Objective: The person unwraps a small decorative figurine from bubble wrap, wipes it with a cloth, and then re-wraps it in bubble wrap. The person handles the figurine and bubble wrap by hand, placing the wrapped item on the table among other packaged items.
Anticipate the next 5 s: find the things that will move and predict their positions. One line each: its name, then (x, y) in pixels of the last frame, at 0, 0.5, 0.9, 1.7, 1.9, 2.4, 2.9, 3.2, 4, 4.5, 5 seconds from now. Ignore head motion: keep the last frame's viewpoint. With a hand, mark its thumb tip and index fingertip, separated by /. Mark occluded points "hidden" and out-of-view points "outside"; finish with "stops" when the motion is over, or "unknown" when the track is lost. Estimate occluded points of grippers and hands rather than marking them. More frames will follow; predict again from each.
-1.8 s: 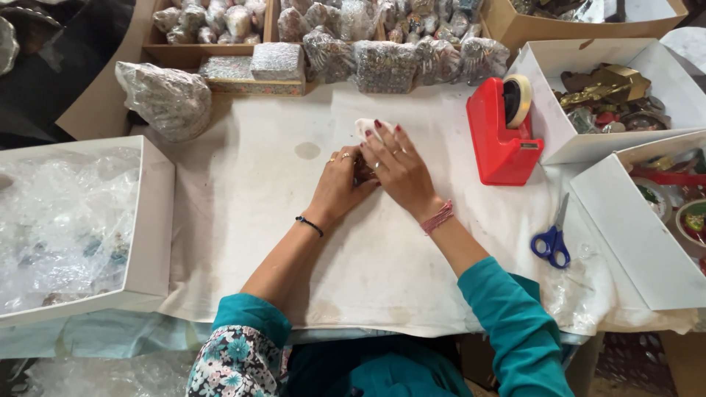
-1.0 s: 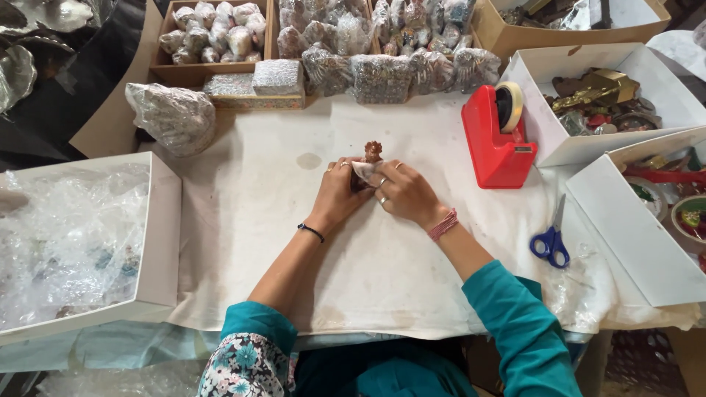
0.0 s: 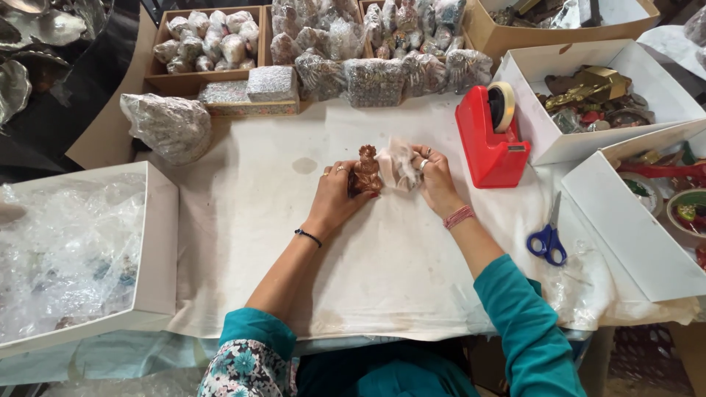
small copper-brown figurine: (366, 172) (366, 171) (366, 171) (341, 158) (352, 162) (355, 164) (354, 161) (344, 155) (352, 158) (347, 157) (345, 173)
small white wiping cloth: (398, 164) (396, 167) (394, 157) (360, 161) (372, 170) (362, 176) (365, 170) (387, 160) (373, 180) (364, 185) (364, 176)
left hand: (373, 196)/(358, 164) (373, 194)/(357, 164) (373, 195)/(359, 162) (360, 182)/(349, 170) (366, 185)/(355, 171) (359, 188)/(348, 165) (362, 184)/(346, 164) (355, 169)/(348, 162) (357, 173)/(348, 160) (345, 162)/(345, 162) (360, 175)/(342, 161)
right hand: (414, 160)/(407, 149) (411, 158)/(408, 155) (391, 162)/(391, 154) (363, 182)/(360, 169) (374, 174)/(373, 165) (361, 187)/(360, 179) (365, 181)/(363, 173) (384, 161)/(388, 150) (371, 172)/(366, 169) (366, 179)/(362, 173) (369, 180)/(361, 175)

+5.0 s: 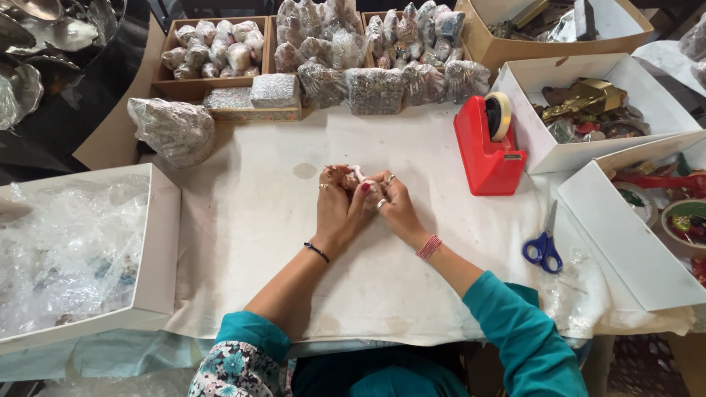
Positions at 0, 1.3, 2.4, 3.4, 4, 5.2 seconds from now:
small copper-brown figurine: (349, 182) (354, 180) (328, 177) (340, 176) (368, 180) (336, 164)
small white wiping cloth: (367, 185) (372, 187) (356, 186) (365, 201) (388, 177) (353, 186)
left hand: (363, 183)/(346, 170) (359, 183)/(360, 166) (334, 169)/(343, 181) (344, 171)/(345, 169) (383, 194)/(356, 173) (329, 169)/(342, 177)
right hand: (372, 189)/(364, 184) (373, 185)/(360, 187) (365, 201)/(353, 179) (364, 201)/(354, 182) (388, 186)/(372, 173) (359, 209)/(357, 185)

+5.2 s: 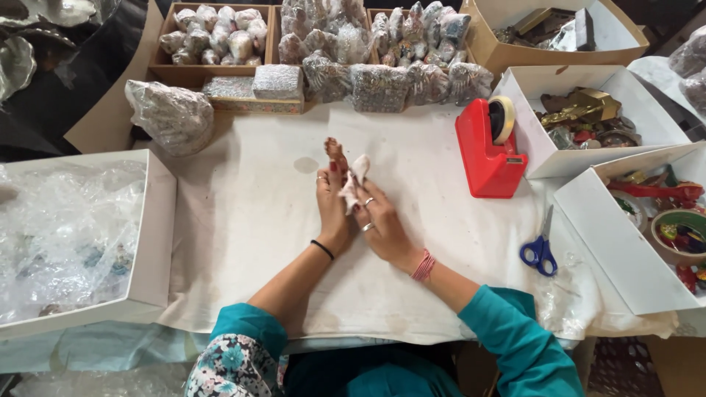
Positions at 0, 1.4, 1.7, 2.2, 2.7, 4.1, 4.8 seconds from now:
small copper-brown figurine: (336, 160) (341, 166) (342, 169) (362, 182) (363, 170) (372, 195) (353, 155)
small white wiping cloth: (354, 183) (348, 201) (361, 181) (381, 177) (372, 167) (373, 163) (357, 164)
left hand: (330, 165)/(342, 174) (326, 168)/(346, 172) (332, 168)/(347, 171) (347, 171)/(361, 181) (355, 178)/(363, 182) (362, 174)/(372, 186) (343, 160)/(351, 165)
right hand: (359, 206)/(358, 182) (359, 211)/(358, 203) (370, 193)/(366, 181) (387, 179)/(386, 177) (381, 185)/(381, 160) (393, 152)/(381, 154) (364, 167)/(358, 163)

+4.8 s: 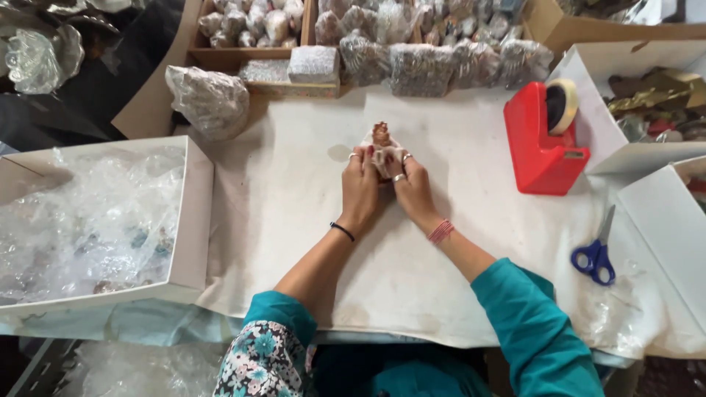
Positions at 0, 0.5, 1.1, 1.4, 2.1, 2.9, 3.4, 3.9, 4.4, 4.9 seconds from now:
small copper-brown figurine: (381, 146) (368, 145) (363, 140) (364, 141) (375, 156) (358, 145) (356, 151) (341, 153) (335, 155) (372, 160)
small white wiping cloth: (384, 154) (379, 156) (372, 165) (372, 167) (394, 164) (365, 170) (368, 165) (362, 160) (359, 156) (391, 155)
left hand: (370, 150)/(378, 156) (366, 160)/(368, 155) (357, 152)/(366, 150) (356, 149)/(361, 151) (359, 150)/(371, 143) (337, 146)/(350, 151) (369, 161)/(374, 149) (348, 152)/(357, 142) (325, 149)/(349, 141) (389, 165)/(373, 145)
right hand: (391, 158)/(386, 153) (381, 175)/(379, 144) (376, 183)/(377, 150) (373, 183)/(371, 158) (390, 166)/(387, 173) (372, 176)/(376, 162) (376, 177)/(377, 167) (373, 178)/(372, 163) (366, 179)/(364, 160) (395, 165)/(381, 156)

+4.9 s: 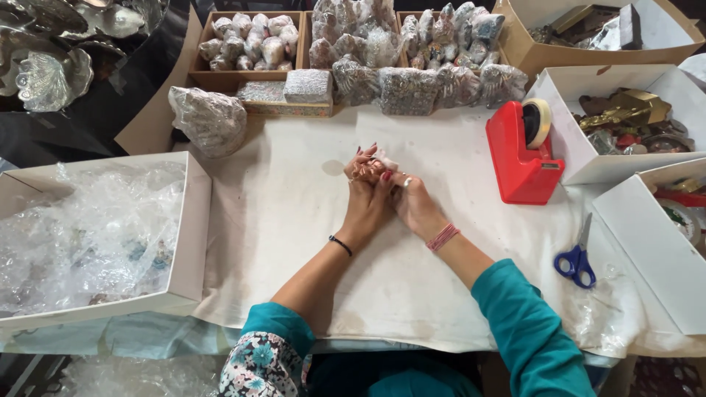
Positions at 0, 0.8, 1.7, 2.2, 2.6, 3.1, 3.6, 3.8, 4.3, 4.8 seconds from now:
small copper-brown figurine: (368, 170) (352, 165) (375, 167) (379, 167) (360, 164) (347, 166) (364, 175) (373, 180) (369, 171) (358, 168)
small white wiping cloth: (387, 165) (375, 186) (389, 187) (391, 186) (371, 163) (367, 183) (378, 189) (387, 181) (395, 168) (466, 157)
left hand: (386, 174)/(369, 156) (352, 160)/(356, 149) (380, 171)/(382, 158) (383, 175)/(383, 157) (365, 168)/(372, 156) (346, 165)/(359, 154) (349, 166)/(376, 159) (368, 170)/(390, 171) (387, 183)/(383, 159) (373, 176)/(358, 165)
right hand: (391, 174)/(377, 167) (381, 194)/(370, 192) (388, 179)/(380, 168) (392, 176)/(381, 170) (375, 191)/(372, 163) (366, 188)/(366, 166) (378, 178)/(369, 179) (391, 177)/(377, 176) (406, 164)/(397, 165) (452, 155)/(469, 139)

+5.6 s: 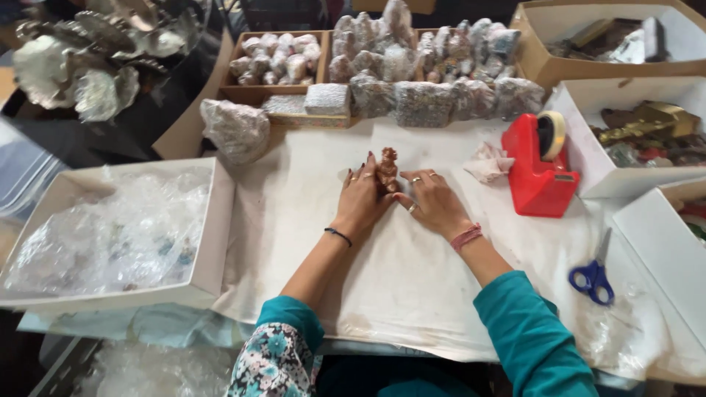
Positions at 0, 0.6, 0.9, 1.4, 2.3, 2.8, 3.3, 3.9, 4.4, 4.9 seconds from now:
small bubble wrap piece: hidden hidden hidden hidden hidden (205, 207) (328, 222) (320, 235) (354, 206) (375, 210)
bunch of clear plastic wrap: (116, 234) (116, 234) (135, 213) (134, 212) (133, 222) (130, 217) (162, 217) (137, 231) (146, 229) (146, 229)
left hand: (397, 197)/(368, 154) (169, 183)/(122, 148) (106, 183)/(112, 179) (133, 183)/(155, 171) (79, 253)/(26, 251) (224, 207)/(208, 195) (347, 264)/(354, 253) (172, 190)/(167, 191) (99, 198)/(94, 182) (335, 173)/(346, 176)
right hand: (396, 197)/(405, 175) (401, 197)/(408, 188) (404, 196)/(409, 188) (401, 199)/(407, 184) (402, 198)/(407, 187) (395, 203)/(397, 194) (362, 224)/(356, 217) (352, 222)/(345, 228) (388, 202)/(378, 204) (416, 204)/(401, 212)

